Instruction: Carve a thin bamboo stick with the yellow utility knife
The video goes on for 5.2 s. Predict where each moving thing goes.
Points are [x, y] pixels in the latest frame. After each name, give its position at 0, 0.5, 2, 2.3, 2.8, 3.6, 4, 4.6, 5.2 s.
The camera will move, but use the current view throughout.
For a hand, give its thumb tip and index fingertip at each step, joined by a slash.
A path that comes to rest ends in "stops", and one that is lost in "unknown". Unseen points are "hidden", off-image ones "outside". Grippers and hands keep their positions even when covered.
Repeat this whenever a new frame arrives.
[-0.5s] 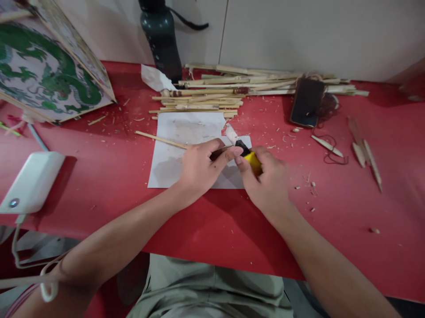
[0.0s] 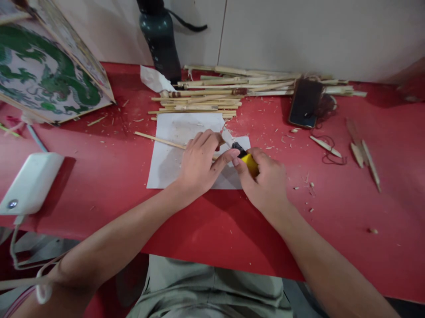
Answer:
yellow utility knife: [250, 163] [250, 162] [258, 157] [258, 157] [250, 162] [250, 162] [250, 161] [278, 144] [263, 144]
left hand: [240, 151]/[224, 151] [239, 148]/[222, 157] [218, 134]/[220, 151] [224, 135]/[222, 149] [229, 133]/[228, 155] [238, 151]/[224, 162] [240, 147]/[216, 162] [223, 133]/[216, 157] [226, 144]/[224, 141]
right hand: [233, 158]/[239, 158] [233, 159]/[241, 157] [243, 151]/[248, 153] [243, 152]/[248, 154] [235, 157]/[239, 160] [234, 160]/[240, 155] [233, 158]/[241, 155] [263, 137]/[268, 144] [256, 141]/[262, 139]

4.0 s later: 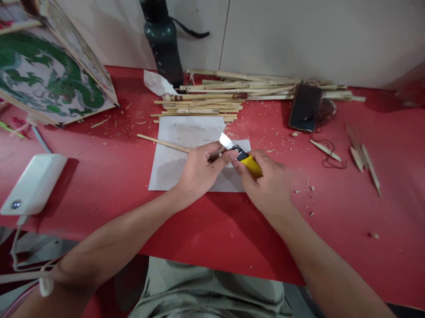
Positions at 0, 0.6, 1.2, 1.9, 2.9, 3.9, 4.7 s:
yellow utility knife: [250, 164] [278, 148] [263, 147] [271, 143] [279, 152] stops
torn white sheet of sandpaper: [194, 154] [194, 154] [194, 154] [194, 154] [198, 166] [209, 90] [213, 158]
long thin bamboo stick: [182, 149] [182, 149] [182, 149] [182, 149] [190, 151] [73, 72] [135, 136]
short pointed carved bamboo piece: [219, 153] hidden hidden hidden hidden [28, 62] [80, 99]
left hand: [241, 151]/[217, 165] [224, 137]/[217, 161] [228, 148]/[226, 144] [183, 125]/[188, 117] [192, 154]/[193, 154] [40, 92]/[61, 93] [106, 101]/[106, 98]
right hand: [234, 161]/[241, 158] [263, 141]/[268, 148] [256, 145]/[262, 143] [265, 141]/[271, 137] [242, 153]/[240, 154] [288, 101]/[279, 103] [266, 151]/[271, 145]

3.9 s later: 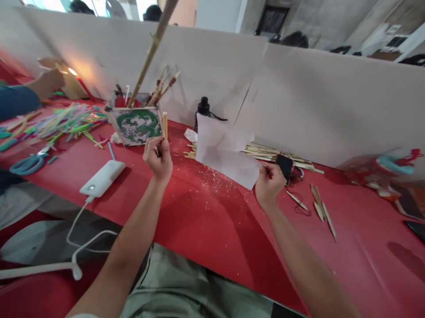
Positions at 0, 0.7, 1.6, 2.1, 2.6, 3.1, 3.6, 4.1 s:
torn white sheet of sandpaper: [226, 152] [221, 187] [217, 198] stops
long thin bamboo stick: [165, 131] [171, 162] [174, 171] stops
short pointed carved bamboo piece: [163, 131] [160, 140] [210, 199] [231, 239] [230, 187] [226, 193] [233, 192] [217, 202]
left hand: [163, 141]/[163, 140] [171, 144]/[171, 142] [220, 183]/[228, 189] [242, 241]/[233, 224] [224, 160]/[224, 164] [232, 160]/[224, 167] [231, 163]/[224, 169] [231, 163]/[224, 169]
right hand: [262, 165]/[260, 164] [253, 189]/[256, 187] [268, 272]/[259, 257] [256, 263]/[239, 256] [230, 192]/[231, 187] [230, 195]/[225, 191] [233, 198]/[226, 190] [227, 205]/[217, 197]

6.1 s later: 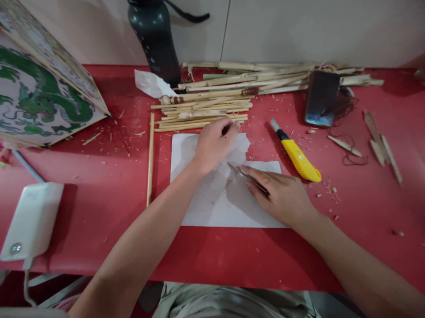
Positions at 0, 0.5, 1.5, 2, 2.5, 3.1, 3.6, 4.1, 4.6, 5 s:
short pointed carved bamboo piece: [248, 178] [248, 175] [236, 187] [252, 172] [235, 192] [231, 188] [240, 188] [236, 163] [242, 168] [247, 162]
right hand: [250, 181]/[242, 167] [254, 179]/[242, 166] [248, 191]/[233, 182] [255, 183]/[242, 171] [243, 199]/[225, 186] [243, 200]/[224, 184] [258, 204]/[239, 181] [250, 176]/[232, 159] [254, 182]/[234, 161] [248, 171]/[242, 154]

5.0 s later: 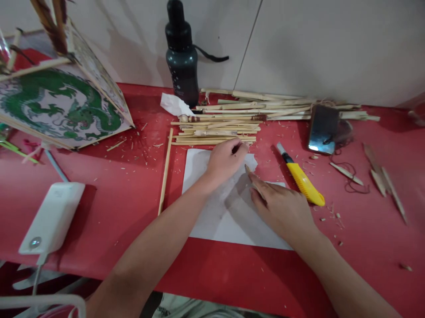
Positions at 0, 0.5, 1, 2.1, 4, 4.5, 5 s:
short pointed carved bamboo piece: [254, 181] [237, 196] [256, 184] [240, 196] [241, 201] stops
right hand: [255, 189]/[249, 173] [248, 202]/[235, 188] [255, 194]/[247, 181] [243, 201]/[234, 190] unknown

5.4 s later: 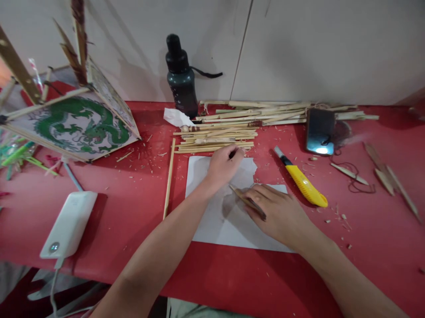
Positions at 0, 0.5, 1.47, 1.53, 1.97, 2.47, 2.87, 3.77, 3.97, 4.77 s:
short pointed carved bamboo piece: [248, 201] [252, 190] hidden hidden hidden [280, 170] [260, 183] [250, 182] [241, 198] [238, 203]
right hand: [248, 203]/[246, 201] [258, 192]/[247, 181] unknown

